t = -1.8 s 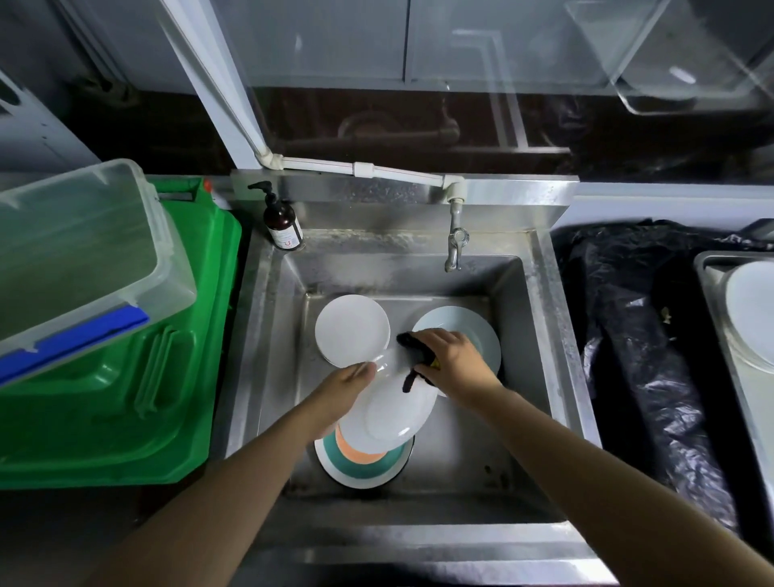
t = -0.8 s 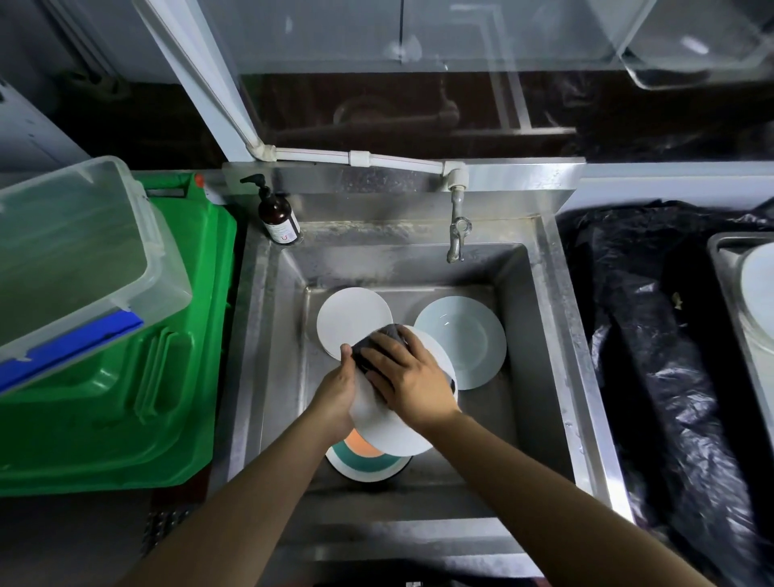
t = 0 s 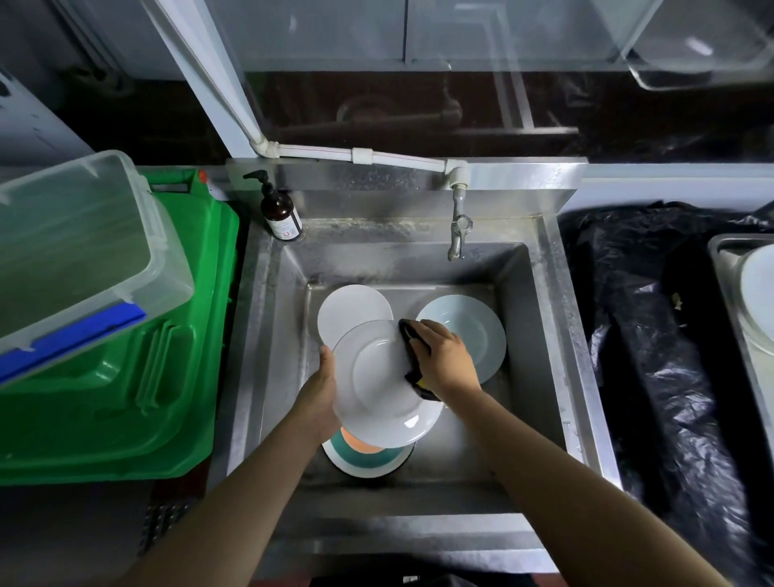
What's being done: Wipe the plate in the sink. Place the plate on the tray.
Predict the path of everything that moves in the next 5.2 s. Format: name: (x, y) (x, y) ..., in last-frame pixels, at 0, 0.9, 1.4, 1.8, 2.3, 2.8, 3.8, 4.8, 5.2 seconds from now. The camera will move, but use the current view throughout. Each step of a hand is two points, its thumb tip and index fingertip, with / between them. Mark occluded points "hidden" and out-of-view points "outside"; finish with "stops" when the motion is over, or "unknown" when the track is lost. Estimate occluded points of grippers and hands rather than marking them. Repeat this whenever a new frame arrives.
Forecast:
dark gray cloth: (415, 351) (398, 368) (414, 365) (404, 389) (397, 377) (408, 366) (419, 359) (437, 380) (488, 377)
white plate: (386, 384) (392, 373) (372, 372) (372, 366) (363, 386) (375, 384) (376, 385) (408, 401) (458, 390)
left hand: (325, 343)/(353, 354) (337, 343)/(370, 363) (307, 352)/(348, 361) (305, 359)/(350, 363) (299, 365)/(347, 373) (345, 355)/(335, 349) (386, 407)/(399, 380) (372, 403)/(400, 394) (404, 402)/(438, 380)
right hand: (415, 339)/(405, 324) (392, 391)/(382, 370) (419, 385)/(406, 363) (407, 418)/(394, 392) (385, 428)/(384, 379) (419, 395)/(394, 366) (432, 387)/(413, 358) (459, 402)/(441, 375) (503, 401)/(491, 373)

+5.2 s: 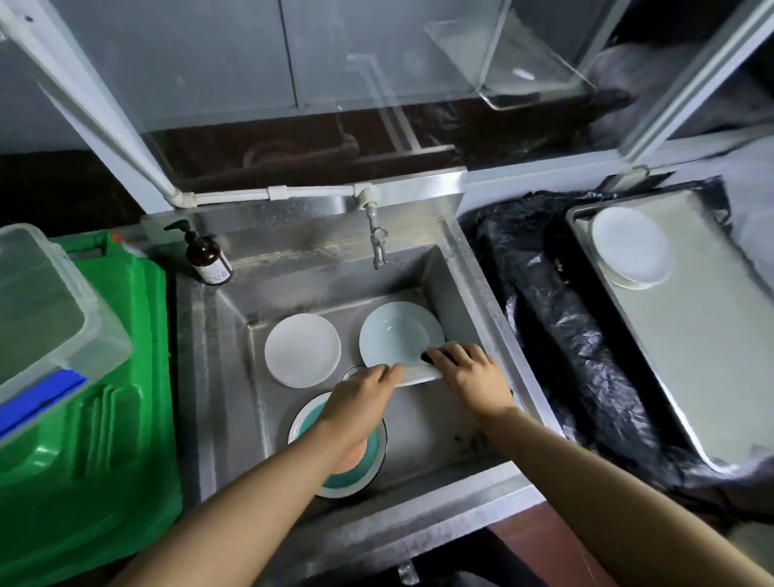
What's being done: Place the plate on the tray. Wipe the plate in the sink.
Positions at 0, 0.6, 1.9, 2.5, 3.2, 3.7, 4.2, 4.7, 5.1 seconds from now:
dark gray cloth: (431, 357) (597, 273) (701, 302) (679, 299) (425, 345) (375, 374) (372, 376) (375, 366) (386, 354)
white plate: (409, 375) (543, 303) (620, 248) (616, 241) stops
white plate: (302, 350) (302, 350) (302, 350) (302, 350) (302, 350) (302, 350) (303, 352) (299, 356) (328, 355)
left hand: (364, 398)/(390, 371) (520, 304)/(539, 284) (620, 246)/(603, 240) (623, 249)/(611, 241) (339, 359)/(344, 365) (282, 386)/(283, 389) (290, 380)/(286, 381) (287, 380)/(280, 378) (295, 371)/(293, 359)
right hand: (447, 373)/(432, 353) (603, 307)/(599, 271) (708, 325)/(711, 294) (686, 315)/(684, 294) (431, 358)/(423, 338) (380, 383)/(372, 366) (376, 382)/(370, 365) (379, 374)/(377, 354) (390, 362)/(387, 340)

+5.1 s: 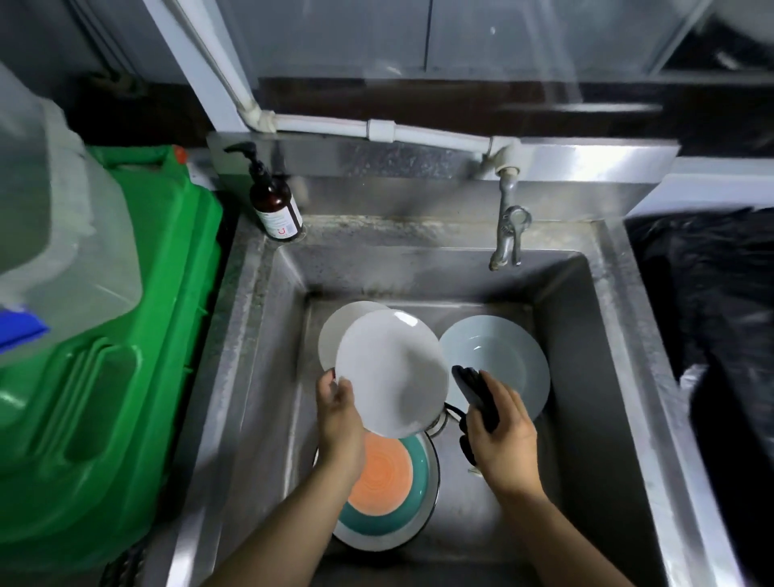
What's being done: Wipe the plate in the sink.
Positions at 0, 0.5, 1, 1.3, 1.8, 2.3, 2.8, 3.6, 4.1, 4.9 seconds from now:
dark gray cloth: (474, 397) (460, 429) (460, 360) (418, 401) (416, 399) (410, 426) (417, 440) (415, 379) (421, 408) (453, 387)
white plate: (391, 372) (467, 416) (456, 437) (446, 421) (445, 407) (432, 393) (421, 385) (440, 431) (420, 427) (413, 425)
left hand: (343, 378)/(343, 362) (383, 393)/(394, 370) (377, 396)/(383, 376) (375, 392)/(388, 382) (377, 380)/(390, 373) (359, 368)/(368, 362) (350, 353)/(359, 354) (365, 384)/(375, 392) (351, 384)/(360, 389) (342, 386)/(351, 392)
right hand: (476, 411)/(480, 376) (458, 475)/(458, 427) (454, 389)/(451, 356) (406, 440)/(404, 406) (402, 433)/(402, 402) (416, 454)/(411, 421) (428, 465)/(417, 435) (420, 388)/(404, 365) (427, 418)/(416, 398) (452, 417)/(450, 387)

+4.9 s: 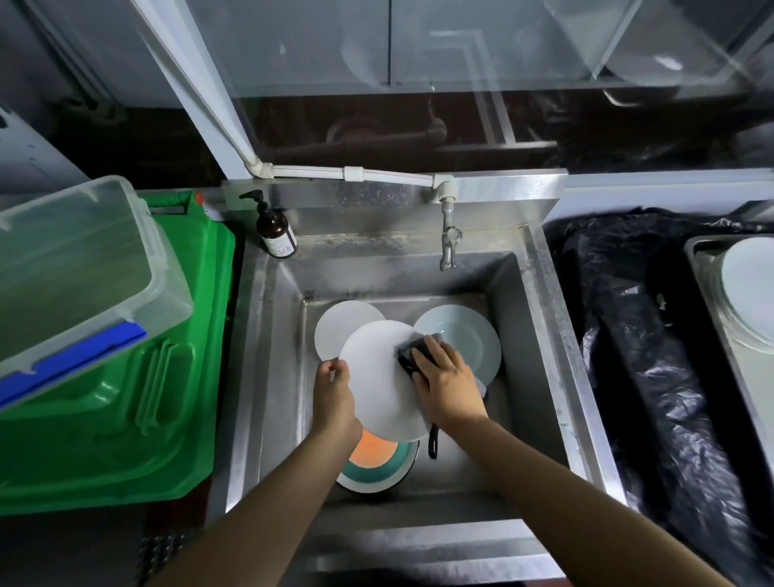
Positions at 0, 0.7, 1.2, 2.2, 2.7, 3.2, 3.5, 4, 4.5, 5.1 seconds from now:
dark gray cloth: (417, 355) (396, 396) (418, 369) (380, 355) (405, 350) (407, 362) (428, 359) (411, 372) (387, 375) (408, 390)
white plate: (389, 380) (380, 400) (396, 426) (404, 403) (402, 399) (400, 392) (397, 393) (387, 382) (389, 352) (412, 355)
left hand: (340, 359)/(346, 362) (364, 368)/(365, 372) (390, 394)/(391, 395) (349, 355)/(374, 377) (349, 351)/(372, 375) (347, 352)/(370, 377) (338, 353)/(359, 377) (327, 351)/(352, 370) (321, 335)/(354, 358) (332, 353)/(403, 360)
right hand: (417, 375)/(415, 355) (418, 412)/(403, 393) (418, 393)/(402, 360) (374, 372)/(367, 357) (403, 362)/(397, 346) (406, 374)/(401, 358) (436, 373)/(431, 355) (419, 390)/(410, 376) (395, 408)/(385, 381) (424, 425)/(408, 398)

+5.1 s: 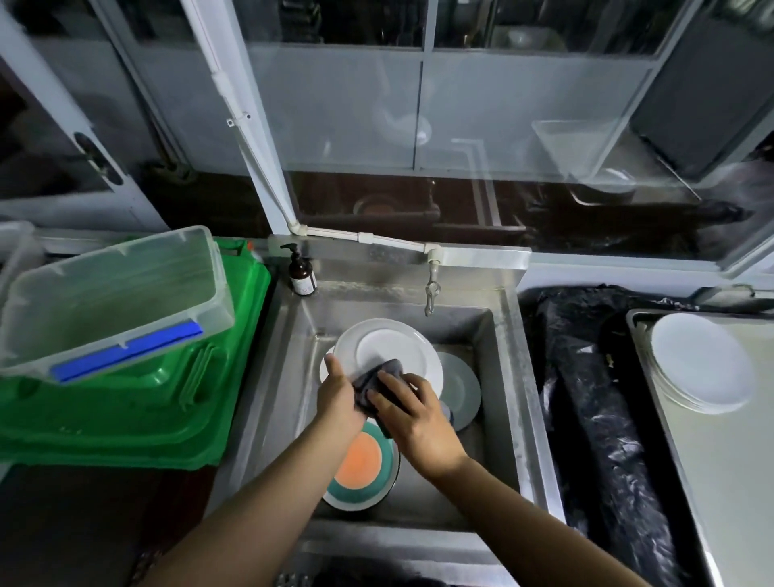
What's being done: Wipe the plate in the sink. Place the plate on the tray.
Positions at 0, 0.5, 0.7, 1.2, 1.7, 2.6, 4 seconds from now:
dark gray cloth: (377, 385) (418, 380) (387, 380) (325, 404) (356, 393) (440, 390) (750, 381)
white plate: (387, 367) (368, 398) (364, 421) (338, 392) (340, 393) (408, 445) outside
left hand: (329, 358)/(380, 371) (324, 356)/(342, 377) (331, 365)/(347, 388) (288, 369)/(338, 392) (295, 364)/(331, 382) (382, 411)/(376, 420) (689, 358)/(679, 351)
right hand: (386, 412)/(376, 390) (425, 375)/(422, 357) (393, 368)/(387, 352) (332, 435)/(321, 414) (372, 417)/(356, 393) (440, 406)/(439, 374) (754, 399)/(755, 375)

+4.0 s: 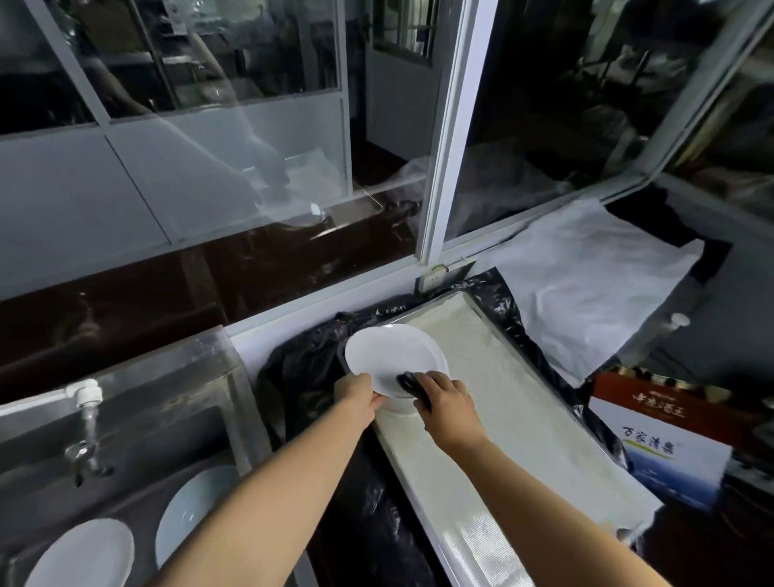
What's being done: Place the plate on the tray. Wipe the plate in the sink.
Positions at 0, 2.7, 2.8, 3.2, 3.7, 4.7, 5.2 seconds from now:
dark gray cloth: (412, 386) (118, 571) (121, 569) (111, 570) outside outside outside
white plate: (80, 559) hidden (92, 574) (67, 582) outside outside outside
right hand: (419, 403)/(415, 378) (117, 584)/(117, 560) (118, 581)/(122, 559) (105, 585)/(111, 562) outside outside outside

